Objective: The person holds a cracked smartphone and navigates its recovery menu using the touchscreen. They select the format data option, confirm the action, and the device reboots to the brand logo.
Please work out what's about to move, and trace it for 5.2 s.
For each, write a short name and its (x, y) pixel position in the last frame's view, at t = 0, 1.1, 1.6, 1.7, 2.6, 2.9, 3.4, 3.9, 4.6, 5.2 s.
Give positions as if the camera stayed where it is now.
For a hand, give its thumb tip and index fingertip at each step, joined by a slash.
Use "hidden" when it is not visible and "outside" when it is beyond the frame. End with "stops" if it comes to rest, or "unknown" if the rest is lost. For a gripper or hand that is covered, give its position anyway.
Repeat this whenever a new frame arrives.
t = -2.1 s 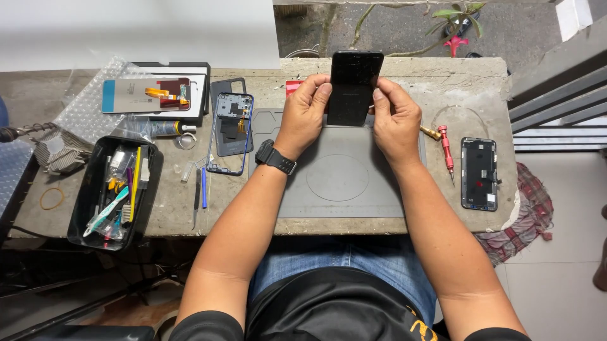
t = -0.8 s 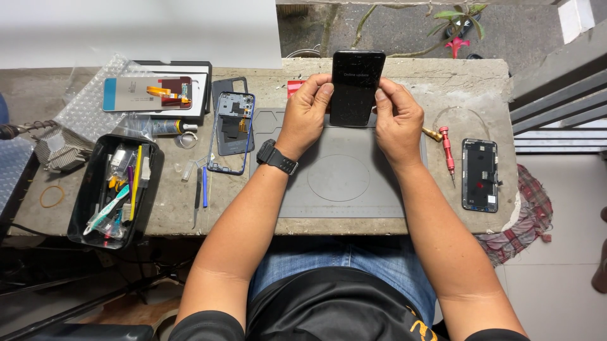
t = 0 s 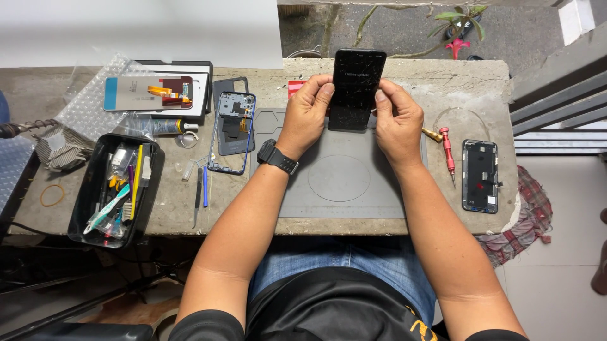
black smartphone with cracked screen: (356, 89) (355, 92) (351, 94) (351, 96) (354, 93) (362, 88) (360, 82) (360, 77) (359, 77) (355, 76)
left hand: (325, 84)/(336, 82) (327, 86)/(338, 84) (330, 87)/(341, 81) (328, 90)/(338, 84) (333, 90)/(345, 72) (343, 96)/(346, 66) (341, 102)/(341, 65) (339, 104)/(341, 63) (338, 104)/(341, 61) (335, 105)/(336, 61)
right hand: (382, 90)/(374, 80) (383, 90)/(374, 80) (380, 92)/(371, 80) (379, 93)/(369, 81) (383, 91)/(374, 80) (390, 89)/(383, 77) (379, 93)/(381, 68) (343, 120)/(385, 64) (341, 123)/(384, 63) (349, 119)/(375, 67)

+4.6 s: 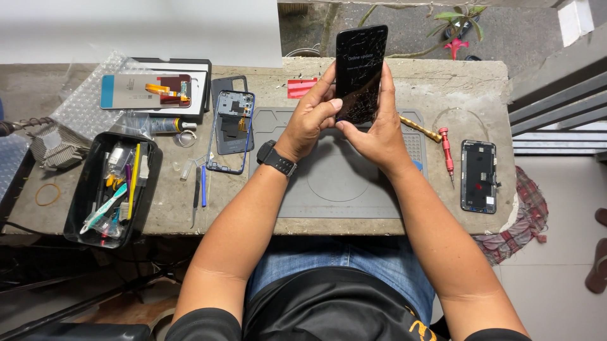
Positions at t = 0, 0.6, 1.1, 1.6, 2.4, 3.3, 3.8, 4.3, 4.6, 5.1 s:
left hand: (338, 103)/(341, 60) (334, 104)/(336, 59) (332, 119)/(340, 60) (333, 118)/(340, 62) (335, 116)/(340, 63) (335, 118)/(343, 64) (340, 122)/(348, 68) (342, 124)/(351, 69) (338, 122)/(346, 66) (341, 123)/(352, 67)
right hand: (341, 122)/(385, 62) (349, 119)/(375, 66) (355, 114)/(371, 67) (356, 111)/(372, 65) (354, 114)/(374, 66) (353, 112)/(377, 66) (356, 108)/(384, 66) (359, 105)/(384, 69) (350, 112)/(382, 68) (351, 111)/(387, 66)

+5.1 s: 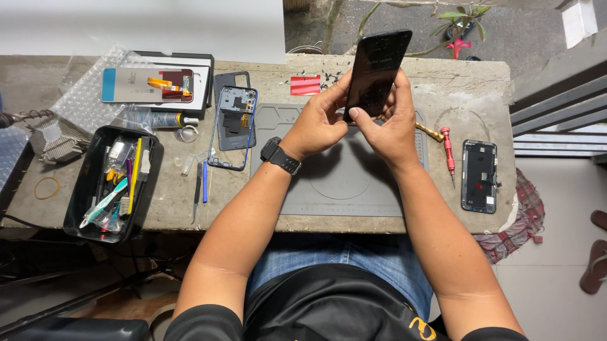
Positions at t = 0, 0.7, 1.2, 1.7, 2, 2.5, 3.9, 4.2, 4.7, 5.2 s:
black smartphone with cracked screen: (375, 76) (361, 75) (362, 74) (362, 76) (362, 77) (363, 78) (365, 79) (367, 79) (361, 78) (359, 77)
left hand: (344, 121)/(357, 65) (337, 114)/(344, 61) (338, 112)/(344, 62) (343, 106)/(346, 65) (342, 99)/(344, 65) (343, 111)/(347, 67) (343, 114)/(347, 65) (345, 115)/(350, 66) (340, 88)/(343, 63) (336, 87)/(340, 65)
right hand: (355, 109)/(392, 64) (364, 107)/(376, 70) (369, 102)/(367, 80) (370, 103)/(368, 79) (368, 104)/(367, 75) (369, 101)/(367, 82) (371, 99)/(371, 90) (371, 99)/(372, 90) (358, 110)/(364, 85) (359, 113)/(363, 86)

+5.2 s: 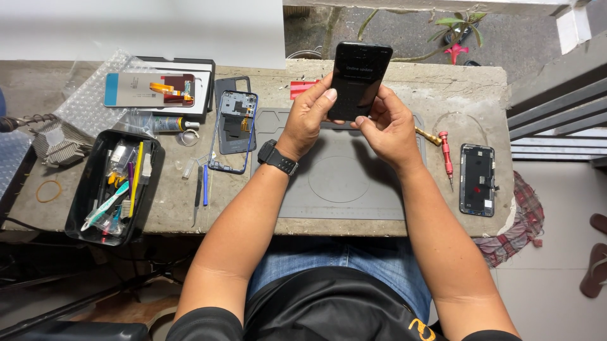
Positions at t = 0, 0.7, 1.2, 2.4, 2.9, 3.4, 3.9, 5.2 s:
left hand: (334, 92)/(339, 70) (328, 87)/(339, 70) (328, 85)/(339, 77) (325, 84)/(341, 88) (325, 84)/(341, 89) (324, 83)/(340, 94) stops

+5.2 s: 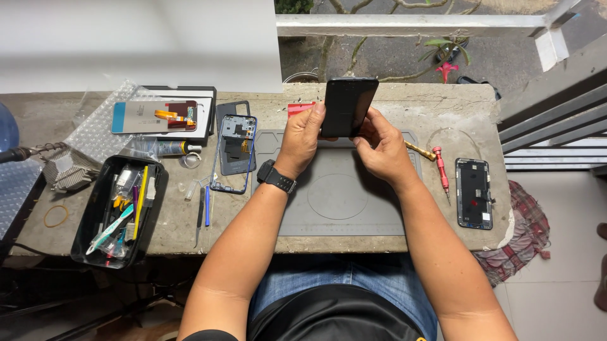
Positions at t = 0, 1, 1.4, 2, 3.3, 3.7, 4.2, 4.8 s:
left hand: (319, 106)/(336, 116) (322, 107)/(339, 122) (321, 106)/(339, 120) (321, 107)/(338, 121) (319, 107)/(334, 121) (319, 104)/(337, 104) stops

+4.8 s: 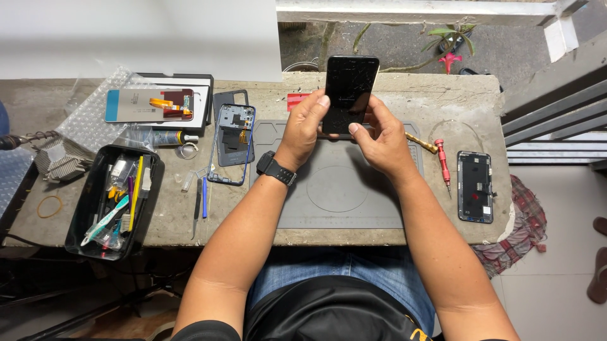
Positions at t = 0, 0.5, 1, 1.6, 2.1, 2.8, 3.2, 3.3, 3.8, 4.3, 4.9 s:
black smartphone with cracked screen: (348, 95) (351, 95) (350, 95) (350, 96) (350, 98) (352, 99) (356, 102) (355, 102) (357, 103) (356, 103) (362, 106)
left hand: (329, 102)/(338, 89) (344, 109)/(341, 84) (339, 108)/(338, 85) (325, 101)/(337, 87) (323, 99)/(338, 88) (324, 99)/(339, 88) (334, 103)/(344, 91) (334, 104)/(343, 93) (336, 104)/(345, 95) (335, 104)/(345, 95) (341, 107)/(349, 98)
right hand: (352, 125)/(356, 96) (354, 122)/(358, 94) (353, 123)/(359, 94) (354, 122)/(359, 93) (357, 117)/(358, 97) (361, 113)/(359, 99) (370, 110)/(362, 105) (373, 110)/(364, 109) (383, 103)/(378, 90) (385, 106)/(379, 95) (369, 108)/(378, 97)

